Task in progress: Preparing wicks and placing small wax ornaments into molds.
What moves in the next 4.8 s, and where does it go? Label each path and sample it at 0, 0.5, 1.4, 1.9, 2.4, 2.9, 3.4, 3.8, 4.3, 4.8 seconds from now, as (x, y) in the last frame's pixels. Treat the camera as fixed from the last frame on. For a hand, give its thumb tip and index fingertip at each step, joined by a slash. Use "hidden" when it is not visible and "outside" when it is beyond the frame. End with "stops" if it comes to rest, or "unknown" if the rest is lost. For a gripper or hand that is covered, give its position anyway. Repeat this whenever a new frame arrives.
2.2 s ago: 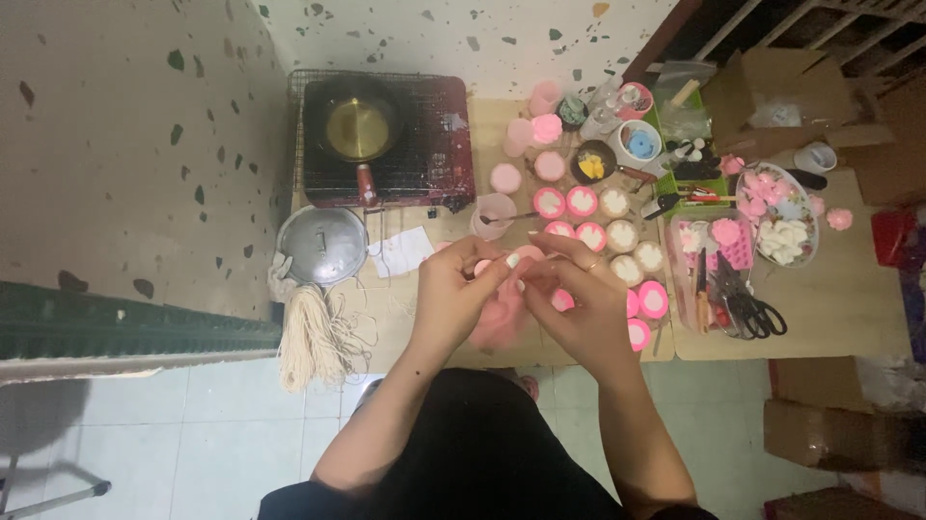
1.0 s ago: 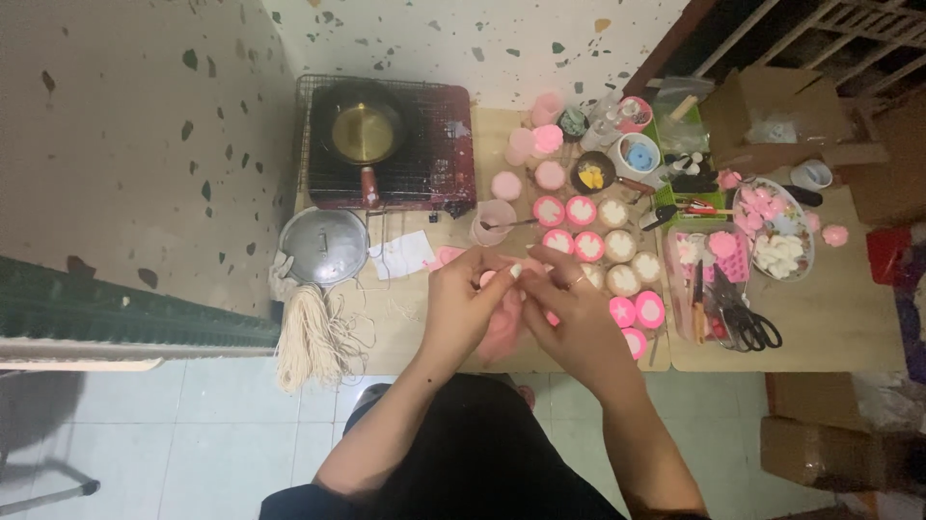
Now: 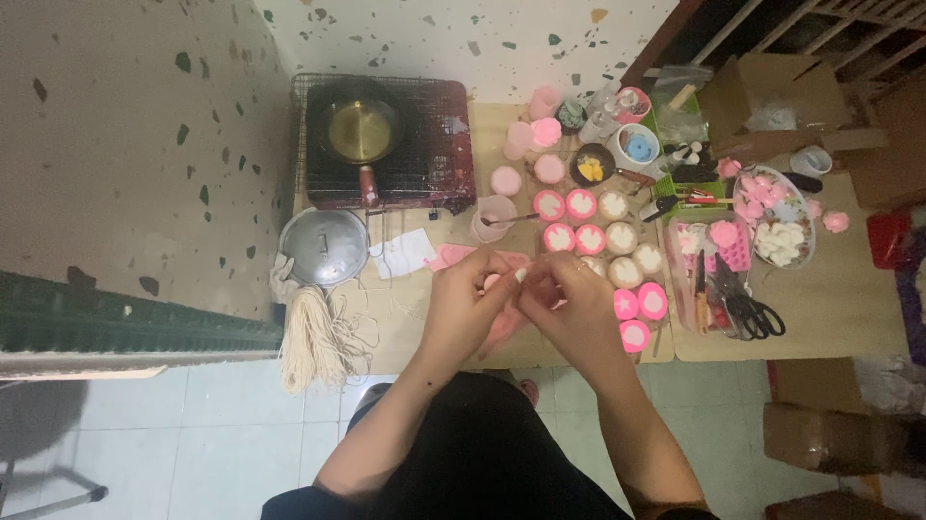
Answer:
large pink silicone heart mold: (503, 306) (506, 303) (498, 302) (498, 292) (482, 254) (354, 258) (367, 270) (374, 266) (393, 260) (413, 255)
left hand: (518, 272)/(514, 274) (512, 266)/(505, 270) (508, 260)/(502, 268) (494, 256)/(491, 261) (455, 257)/(463, 232) (340, 270)/(351, 247) (347, 281)/(355, 255) (341, 284)/(352, 257) (401, 270)/(375, 234) (419, 263)/(410, 233)
right hand: (523, 292)/(531, 275) (537, 287)/(539, 264) (518, 276)/(520, 260) (535, 270)/(544, 235) (515, 230)/(513, 226) (426, 332)/(421, 322) (404, 321)/(396, 302) (403, 322)/(395, 303) (529, 264)/(528, 253) (465, 259)/(468, 250)

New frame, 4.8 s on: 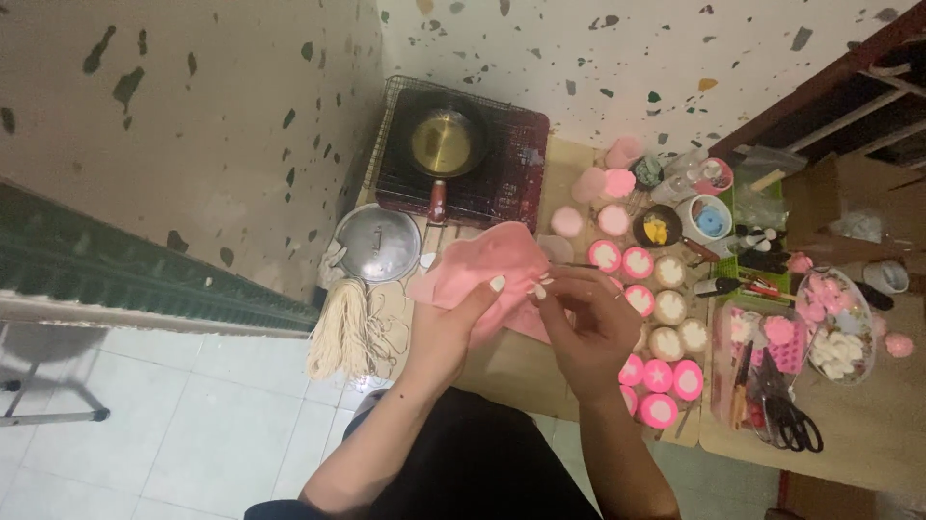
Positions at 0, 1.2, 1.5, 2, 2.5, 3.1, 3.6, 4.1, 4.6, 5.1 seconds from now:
large pink silicone heart mold: (489, 276) (504, 282) (506, 306) (514, 297) (476, 318) (396, 286) (435, 325) (521, 337) (594, 329) (617, 315)
long wooden skewer: hidden hidden hidden hidden hidden hidden hidden hidden (752, 411) (784, 434)
left hand: (493, 285)/(490, 252) (513, 301)/(503, 275) (521, 302)/(476, 284) (518, 293)/(490, 280) (463, 293)/(464, 291) (385, 287)/(373, 261) (421, 313)/(413, 296) (513, 319)/(495, 299) (609, 317)/(583, 295) (635, 314)/(604, 283)
right hand: (540, 293)/(547, 286) (543, 295)/(566, 288) (536, 306)/(566, 290) (545, 299)/(563, 287) (651, 410)/(654, 412) (670, 403)/(673, 399) (553, 358)/(552, 359) (550, 366)/(553, 363) (687, 354)/(713, 359) (670, 339)/(691, 352)

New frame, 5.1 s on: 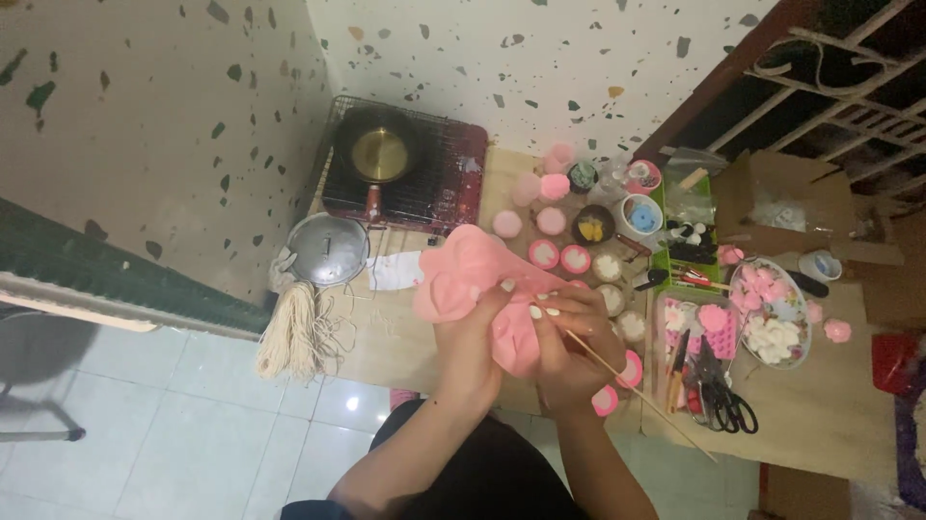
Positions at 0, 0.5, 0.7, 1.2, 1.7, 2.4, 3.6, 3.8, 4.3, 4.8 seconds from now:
large pink silicone heart mold: (489, 289) (496, 284) (498, 283) (504, 281) (506, 282) (508, 285) (520, 311) (527, 309) (516, 293) (519, 294)
long wooden skewer: (631, 387) (641, 379) (642, 380) (643, 388) (632, 399) (657, 390) (686, 418) (670, 438) (663, 437) (672, 424)
left hand: (505, 287)/(486, 262) (513, 279)/(496, 252) (514, 279)/(499, 251) (524, 280)/(514, 256) (525, 285)/(484, 254) (521, 282)/(482, 250) (536, 308)/(521, 282) (532, 309)/(513, 318) (537, 299)/(510, 286) (544, 303)/(519, 275)
right hand: (536, 307)/(550, 317) (546, 303)/(561, 307) (547, 303)/(563, 309) (551, 302)/(565, 307) (551, 299)/(560, 301) (565, 305)/(571, 307) (578, 330)/(594, 336) (571, 330)/(586, 336) (574, 339)/(589, 342) (575, 331)/(589, 336)

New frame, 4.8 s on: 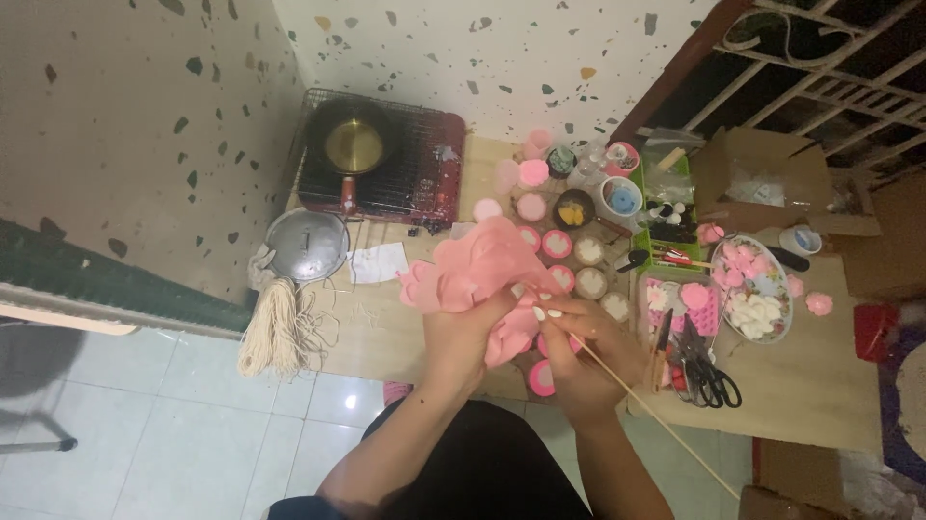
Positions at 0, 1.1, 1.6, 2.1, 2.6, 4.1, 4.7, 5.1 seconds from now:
large pink silicone heart mold: (488, 282) (494, 276) (490, 269) (491, 276) (496, 288) (304, 249) (299, 241) (342, 227)
long wooden skewer: (641, 403) (615, 415) (580, 299) (532, 263) (499, 292) hidden hidden hidden
left hand: (512, 290)/(488, 263) (506, 290)/(495, 259) (497, 272)/(499, 249) (496, 276)/(494, 250) (495, 288)/(494, 264) (295, 270)/(302, 253) (289, 257)/(294, 238) (338, 257)/(340, 232)
right hand: (544, 316)/(557, 320) (539, 315)/(544, 313) (582, 312)/(578, 304) (532, 296)/(537, 274) (534, 292)/(532, 272) (426, 301)/(428, 299) (400, 338)/(403, 329) (467, 312)/(467, 302)

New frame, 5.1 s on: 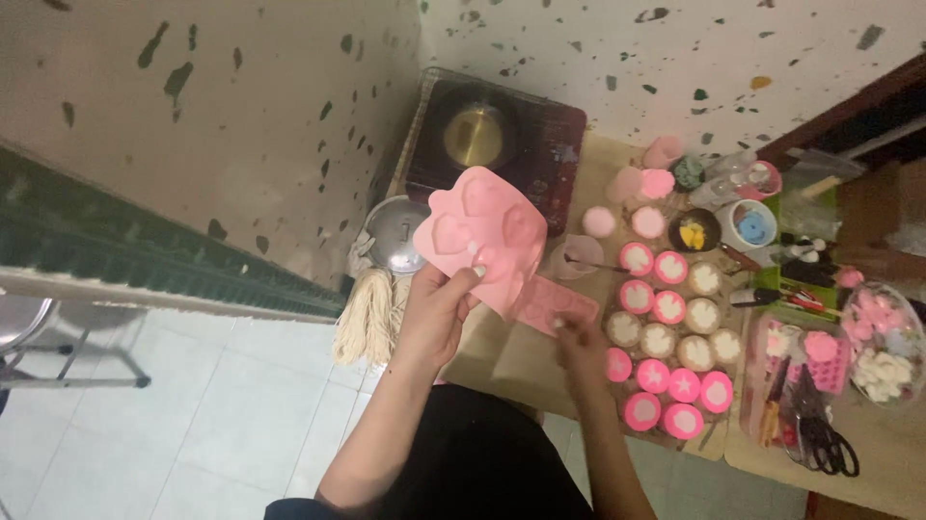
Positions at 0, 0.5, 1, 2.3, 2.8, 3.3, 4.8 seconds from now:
large pink silicone heart mold: (482, 238) (563, 263) (579, 273) (591, 290) (609, 295) (626, 305) (642, 313)
long wooden skewer: hidden hidden hidden hidden (876, 512) (731, 455) (684, 471)
left hand: (475, 270)/(477, 243) (550, 300)/(552, 286) (562, 307)/(569, 285) (561, 312)/(567, 303) (573, 311)/(579, 285) (591, 322)/(595, 302) (600, 323)/(600, 320)
right hand: (559, 329)/(559, 318) (594, 314)/(590, 294) (616, 317)/(662, 281) (599, 322)/(649, 288) (710, 353)/(666, 336) (641, 368)/(660, 378) (628, 367)/(635, 372)

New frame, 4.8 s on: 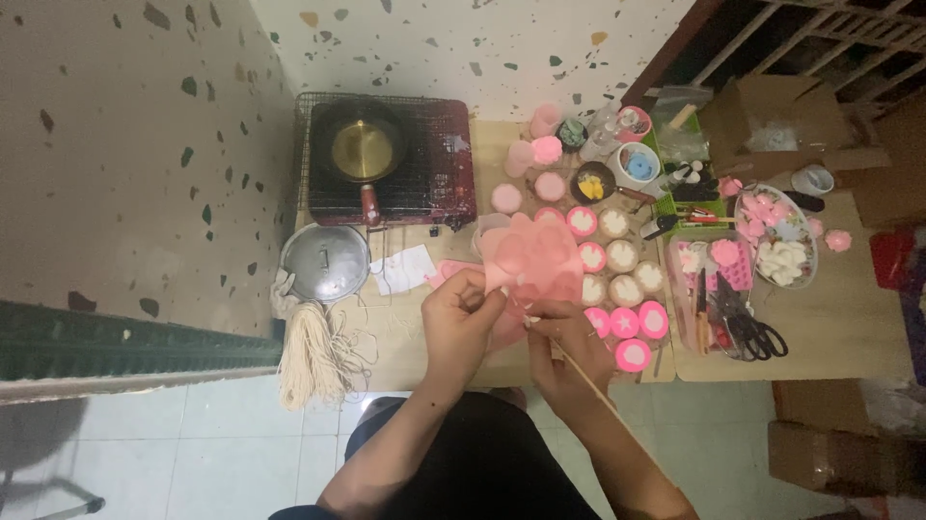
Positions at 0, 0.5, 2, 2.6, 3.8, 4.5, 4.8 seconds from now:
large pink silicone heart mold: (531, 270) (535, 272) (349, 338) (385, 284) (311, 308) (366, 291) (372, 288)
long wooden skewer: (600, 397) (534, 277) (379, 84) (478, 207) hidden hidden hidden
left hand: (503, 292)/(502, 289) (509, 285)/(513, 278) (326, 362)/(321, 354) (347, 309)/(343, 300) (316, 332)/(285, 294) (401, 306)/(371, 274) (405, 304)/(383, 271)
right hand: (532, 323)/(535, 325) (530, 308)/(535, 285) (390, 122)/(390, 118) (442, 267)/(433, 259) (421, 334)/(418, 338) (460, 312)/(458, 304) (447, 292)/(447, 283)

